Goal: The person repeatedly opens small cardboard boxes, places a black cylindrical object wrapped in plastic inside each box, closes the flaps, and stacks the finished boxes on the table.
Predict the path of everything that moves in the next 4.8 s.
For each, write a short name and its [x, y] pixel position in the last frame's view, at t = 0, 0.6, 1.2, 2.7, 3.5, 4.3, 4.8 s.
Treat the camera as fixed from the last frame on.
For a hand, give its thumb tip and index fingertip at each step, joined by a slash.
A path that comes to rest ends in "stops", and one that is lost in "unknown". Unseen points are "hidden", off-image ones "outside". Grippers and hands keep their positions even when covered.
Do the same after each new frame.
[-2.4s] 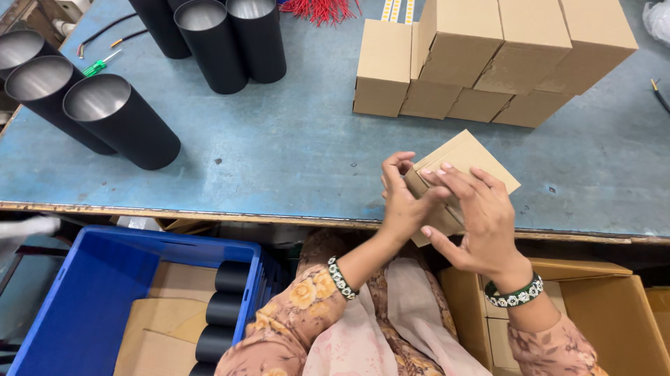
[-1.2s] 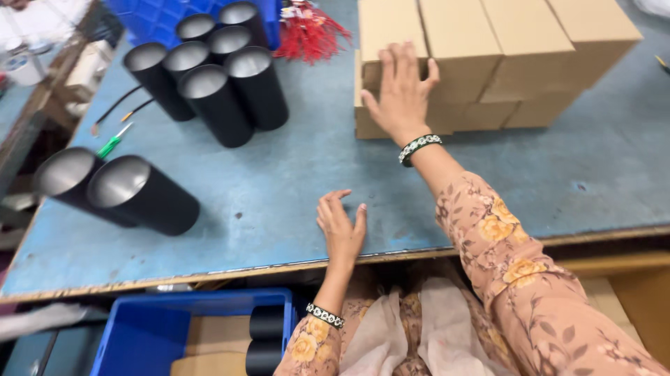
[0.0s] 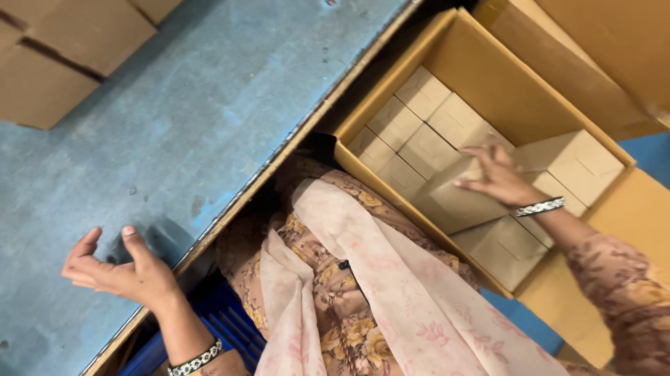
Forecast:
small brown cardboard box: [463, 194] [386, 154] [172, 145] [154, 167] [126, 185] [177, 172] [172, 182]
left hand: [132, 229]/[101, 236] [297, 282]/[196, 228] [191, 203]/[65, 177] [125, 211]/[90, 229] [114, 226]/[55, 213] [9, 121]/[22, 82] [4, 138]/outside
right hand: [459, 188]/[465, 151] [448, 93]/[390, 95] [194, 55]/[185, 42] [54, 136]/[45, 86] [226, 54]/[177, 37] [242, 159]/[234, 158] [286, 206]/[254, 171]

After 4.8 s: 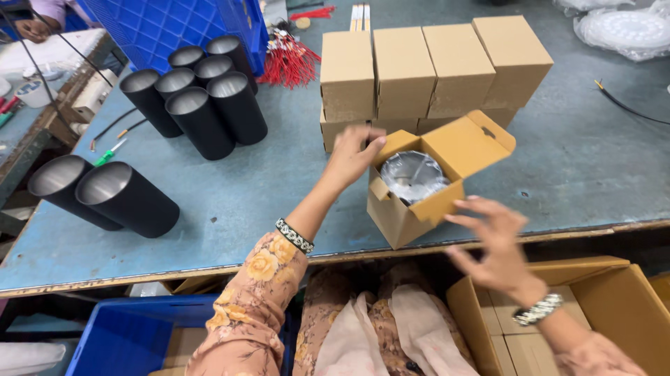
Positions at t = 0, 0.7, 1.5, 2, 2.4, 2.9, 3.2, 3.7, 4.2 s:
small brown cardboard box: [412, 195] [410, 192] [404, 188] [403, 192] [403, 190] [419, 191] [399, 193] [396, 181] [408, 184]
black metal cylinder: [411, 176] [411, 176] [411, 176] [416, 170] [416, 167] [417, 144] [316, 99] [97, 230] [111, 186]
clear plastic bag: [415, 180] [409, 173] [425, 170] [421, 173] [421, 173] [426, 173] [415, 164] [407, 162] [407, 162]
left hand: [381, 140]/[384, 131] [386, 175]/[381, 167] [401, 191]/[451, 142] [393, 190]/[409, 185] [396, 189]/[401, 190] [407, 170]/[407, 161] [327, 126]/[318, 113] [117, 221]/[104, 215] [120, 174]/[104, 166]
right hand: [451, 248]/[457, 217] [428, 176]/[428, 175] [439, 192]/[440, 188] [439, 203]/[439, 194] [436, 202]/[436, 189] [403, 191]/[454, 103] [406, 170]/[440, 123] [412, 180]/[414, 176] [414, 183]/[420, 184]

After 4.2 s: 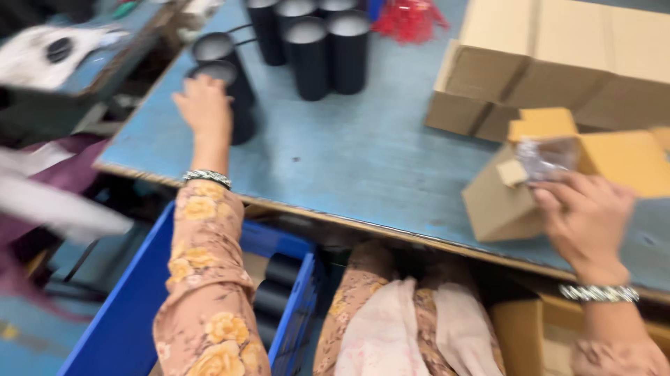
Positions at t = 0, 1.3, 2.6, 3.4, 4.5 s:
small brown cardboard box: [523, 191] [554, 190] [515, 184] [517, 180] outside
left hand: [231, 95]/[220, 83] [546, 220]/[564, 148] [492, 172]/[486, 151] [500, 156]/[490, 149] [448, 177]/[444, 169]
right hand: [534, 192]/[538, 195] [643, 183]/[646, 149] [511, 181]/[502, 123] [480, 207]/[496, 121] outside

